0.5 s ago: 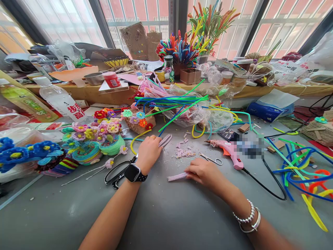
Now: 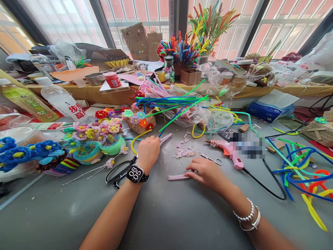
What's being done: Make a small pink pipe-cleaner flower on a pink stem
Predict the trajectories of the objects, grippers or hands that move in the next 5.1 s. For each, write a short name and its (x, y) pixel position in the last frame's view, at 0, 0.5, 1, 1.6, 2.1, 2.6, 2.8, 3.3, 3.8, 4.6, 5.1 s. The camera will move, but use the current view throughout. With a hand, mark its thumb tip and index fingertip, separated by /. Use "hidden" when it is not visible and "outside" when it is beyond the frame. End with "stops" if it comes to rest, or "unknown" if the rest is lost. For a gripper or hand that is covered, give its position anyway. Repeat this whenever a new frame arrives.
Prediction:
folded pink pipe cleaner: (165, 139) (189, 143) (197, 152) (193, 150) (192, 156) (192, 156) (192, 156) (188, 149) (189, 152) (191, 150) (198, 156)
left hand: (159, 142)/(158, 144) (178, 147)/(180, 145) (189, 157)/(190, 157) (187, 153)/(187, 151) (186, 152)/(186, 142) (186, 152)/(183, 142) (186, 152)/(185, 140) (183, 148)/(178, 140) (182, 147)/(175, 141) (185, 150)/(175, 145) (189, 170)/(184, 171)
right hand: (186, 174)/(187, 172) (193, 155)/(189, 155) (203, 147)/(198, 147) (200, 150)/(198, 155) (196, 155)/(192, 155) (196, 155)/(192, 155) (195, 155)/(192, 156) (189, 163)/(189, 148) (194, 157)/(192, 156) (200, 150)/(198, 149) (206, 147)/(202, 140)

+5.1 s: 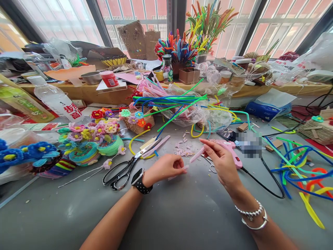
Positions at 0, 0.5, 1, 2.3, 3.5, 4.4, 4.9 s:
folded pink pipe cleaner: (177, 176) (185, 160) (181, 170) (179, 183) stops
folded pink pipe cleaner: (197, 156) (187, 159) (182, 167) (178, 181) stops
folded pink pipe cleaner: (153, 146) (153, 146) (164, 140) (201, 148) (191, 158) (191, 160) (192, 160)
left hand: (188, 171)/(183, 171) (188, 158)/(190, 156) (170, 147)/(170, 147) (184, 157)/(191, 153) (186, 159)/(186, 151) unknown
right hand: (205, 147)/(200, 140) (192, 159)/(188, 150) (187, 164)/(188, 162) (202, 147)/(196, 149) (192, 156)/(188, 156) (163, 238)/(148, 199) (159, 233)/(147, 195)

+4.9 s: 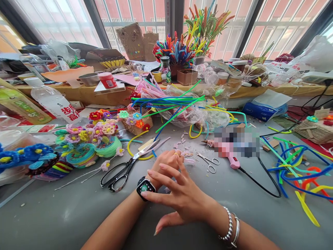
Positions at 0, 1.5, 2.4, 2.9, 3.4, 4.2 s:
folded pink pipe cleaner: (189, 161) (186, 153) (189, 148) (185, 151) (187, 152) (188, 153)
left hand: (181, 159)/(180, 163) (180, 154)/(183, 148) (183, 152)/(180, 144) (182, 152)/(179, 144) (181, 151)/(181, 149) (178, 156)/(183, 151)
right hand: (157, 234)/(144, 196) (191, 152)/(189, 156) (194, 152)/(192, 145) (193, 155)/(188, 148) (191, 156)/(189, 146) (192, 155)/(191, 152)

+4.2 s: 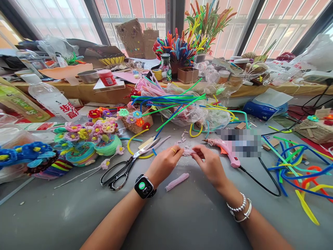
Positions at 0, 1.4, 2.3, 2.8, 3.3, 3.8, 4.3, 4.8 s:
folded pink pipe cleaner: (177, 181) (177, 181) (177, 181) (177, 181) (177, 181) (178, 177) (182, 164) (187, 159)
folded pink pipe cleaner: (188, 151) (188, 153) (188, 152) (189, 152) (188, 147) (192, 143) (187, 160) (189, 158)
left hand: (179, 155)/(184, 150) (178, 155)/(184, 152) (178, 155)/(186, 151) (179, 155)/(186, 151) (181, 152)/(180, 150) (184, 175)/(179, 178) (184, 160)/(183, 162) (187, 161)/(191, 159)
right hand: (192, 154)/(191, 151) (191, 156)/(187, 154) (193, 151)/(192, 153) (194, 151)/(193, 151) (199, 147)/(199, 146) (201, 145)/(201, 143) (192, 156)/(189, 152) (190, 155)/(189, 150)

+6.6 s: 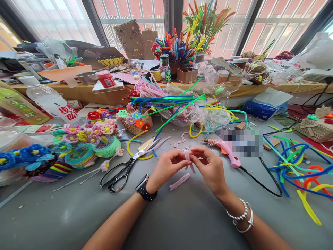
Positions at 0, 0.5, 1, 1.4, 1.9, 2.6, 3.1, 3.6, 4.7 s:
folded pink pipe cleaner: (180, 183) (180, 183) (180, 183) (180, 183) (180, 181) (188, 157) (188, 154) (188, 159) (188, 160)
folded pink pipe cleaner: (187, 158) (186, 158) (187, 157) (186, 158) (174, 147) (185, 156) (185, 154) (186, 159) (187, 160)
folded pink pipe cleaner: (190, 160) (188, 158) (188, 158) (188, 158) (175, 147) (186, 156) (186, 154) (187, 159) (188, 160)
left hand: (192, 162)/(190, 162) (192, 163)/(191, 162) (192, 163)/(193, 166) (191, 159)/(191, 168) (177, 145)/(177, 154) (191, 163)/(188, 162) (187, 157)/(184, 161) (190, 161)/(188, 165) (190, 159)/(187, 171)
right hand: (192, 155)/(191, 152) (190, 156)/(185, 154) (192, 156)/(188, 148) (192, 157)/(186, 151) (190, 180)/(188, 179) (192, 159)/(190, 154) (194, 157)/(192, 154) (192, 157)/(192, 147) (192, 156)/(188, 156)

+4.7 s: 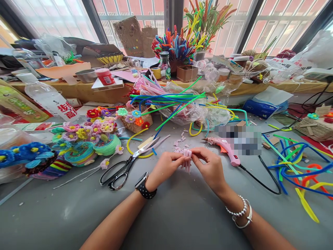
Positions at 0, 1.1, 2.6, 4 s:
folded pink pipe cleaner: (188, 158) (188, 161) (174, 145) (175, 147)
folded pink pipe cleaner: (186, 158) (187, 161) (172, 146) (174, 147)
folded pink pipe cleaner: (187, 158) (187, 161) (174, 145) (175, 147)
long pink pipe cleaner stem: (160, 142) (160, 142) (184, 139) (204, 145)
left hand: (190, 158)/(187, 169) (191, 161)/(188, 171) (171, 149)/(170, 150) (177, 145)/(179, 152)
right hand: (192, 154)/(188, 154) (192, 156)/(184, 150) (189, 152)/(186, 146) (209, 144)/(211, 148)

